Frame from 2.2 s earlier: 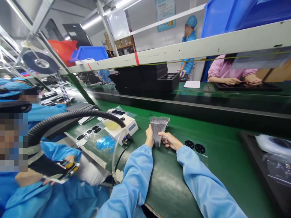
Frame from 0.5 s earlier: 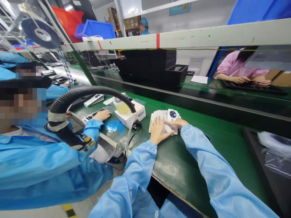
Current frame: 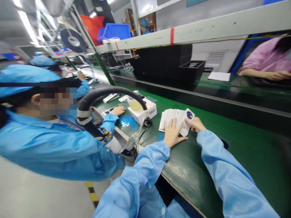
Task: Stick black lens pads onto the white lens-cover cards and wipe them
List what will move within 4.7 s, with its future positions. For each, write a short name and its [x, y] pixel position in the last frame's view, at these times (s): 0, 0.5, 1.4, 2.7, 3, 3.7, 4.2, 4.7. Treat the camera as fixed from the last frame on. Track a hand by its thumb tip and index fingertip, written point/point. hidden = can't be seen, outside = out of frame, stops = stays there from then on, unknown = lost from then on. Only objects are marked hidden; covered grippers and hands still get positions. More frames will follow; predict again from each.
white lens-cover card: [187, 122] [180, 117] [183, 122] [191, 174] [192, 174] [190, 174] stops
blue protective film piece: [190, 114] [184, 112] [187, 116] [192, 156] [192, 156] [192, 156] [192, 155] [161, 137]
left hand: [187, 138]/[183, 122] [177, 130]/[177, 118] [182, 121]/[178, 116] [193, 150]/[193, 150] [192, 150]/[192, 151] [191, 150]/[192, 152] [189, 156]/[190, 159] [160, 135]/[160, 135]
right hand: [186, 117]/[188, 118] [177, 121]/[180, 121] [183, 121]/[184, 122] [192, 167]/[197, 149] [192, 168]/[195, 151] [191, 167]/[197, 153] stops

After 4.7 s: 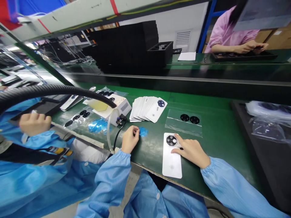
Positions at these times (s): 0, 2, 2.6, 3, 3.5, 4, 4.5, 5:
white lens-cover card: [172, 156] [77, 169] [81, 182] [162, 153] [183, 142] [183, 140] [183, 143] [183, 144]
small white wiping cloth: [179, 145] hidden hidden [196, 129] [192, 132] [189, 134] [187, 133] [201, 128]
left hand: [138, 130]/[138, 130] [69, 162]/[68, 159] [72, 171]/[70, 166] [159, 138]/[155, 126] [179, 129]/[179, 120] [179, 133]/[181, 120] [180, 133]/[181, 121] [179, 129]/[180, 121]

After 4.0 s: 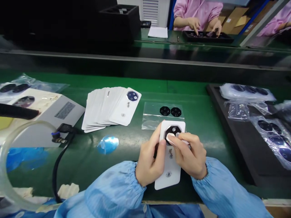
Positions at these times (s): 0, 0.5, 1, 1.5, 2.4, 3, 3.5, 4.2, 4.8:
small white wiping cloth: [176, 139] [174, 140] [193, 131] [204, 138] [182, 145] [181, 148] [181, 149] [181, 151] [204, 148]
left hand: [162, 143]/[163, 122] [163, 142]/[163, 122] [162, 135]/[161, 121] [162, 134]/[161, 120] [165, 144]/[166, 123] [166, 146]/[168, 125] [166, 146]/[168, 126] [165, 147]/[167, 127] [161, 141]/[161, 122]
right hand: [177, 142]/[168, 138] [180, 140]/[172, 139] [197, 127]/[191, 127] [204, 132]/[206, 135] [178, 142]/[174, 140] [177, 142]/[172, 140] [177, 143]/[172, 141] [177, 144]/[172, 142] [190, 141]/[190, 139]

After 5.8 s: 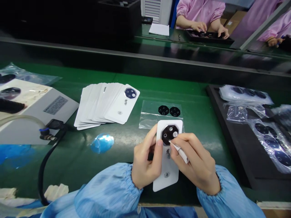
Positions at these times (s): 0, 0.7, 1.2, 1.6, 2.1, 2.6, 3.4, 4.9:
white lens-cover card: [167, 155] [166, 154] [165, 154] [166, 154] [167, 162] [167, 162] [167, 162] [169, 155]
small white wiping cloth: [181, 153] [178, 153] [178, 149] [190, 149] [198, 151] [199, 153] [199, 153] [183, 113]
left hand: [161, 143]/[161, 122] [159, 144]/[161, 125] [160, 143]/[161, 125] [159, 140]/[158, 119] [158, 139]/[160, 119] [159, 138]/[161, 120] [158, 139]/[161, 120] [167, 116]/[161, 107]
right hand: [175, 145]/[173, 144] [173, 145]/[169, 145] [174, 143]/[170, 143] [180, 142]/[179, 144] [192, 143]/[191, 144] [193, 145]/[192, 146] [193, 145]/[192, 147] [173, 120]/[175, 108]

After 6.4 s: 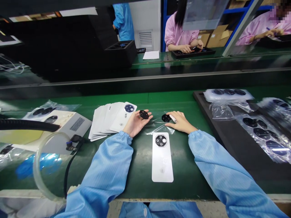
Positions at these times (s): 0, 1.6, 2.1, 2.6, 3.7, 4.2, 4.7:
black lens pad: [144, 114] [152, 123] [150, 122] [150, 124] [159, 136] stops
left hand: [141, 111]/[148, 111] [158, 130]/[156, 121] [155, 127]/[156, 119] [155, 129]/[153, 118] [158, 145]/[160, 130] stops

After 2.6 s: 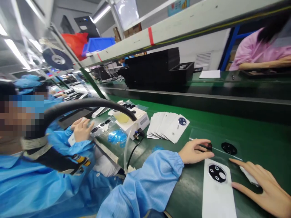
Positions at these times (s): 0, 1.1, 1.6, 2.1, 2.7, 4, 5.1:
white lens-cover card: [218, 193] [222, 188] [221, 188] [221, 188] [221, 188] [221, 188] [218, 181]
black lens pad: [206, 147] [218, 169] stops
left hand: [216, 156]/[210, 141] [216, 178]/[222, 160] [215, 178]/[220, 157] [216, 177]/[222, 158] [216, 177]/[222, 156] [216, 178]/[220, 153] [217, 184]/[218, 154]

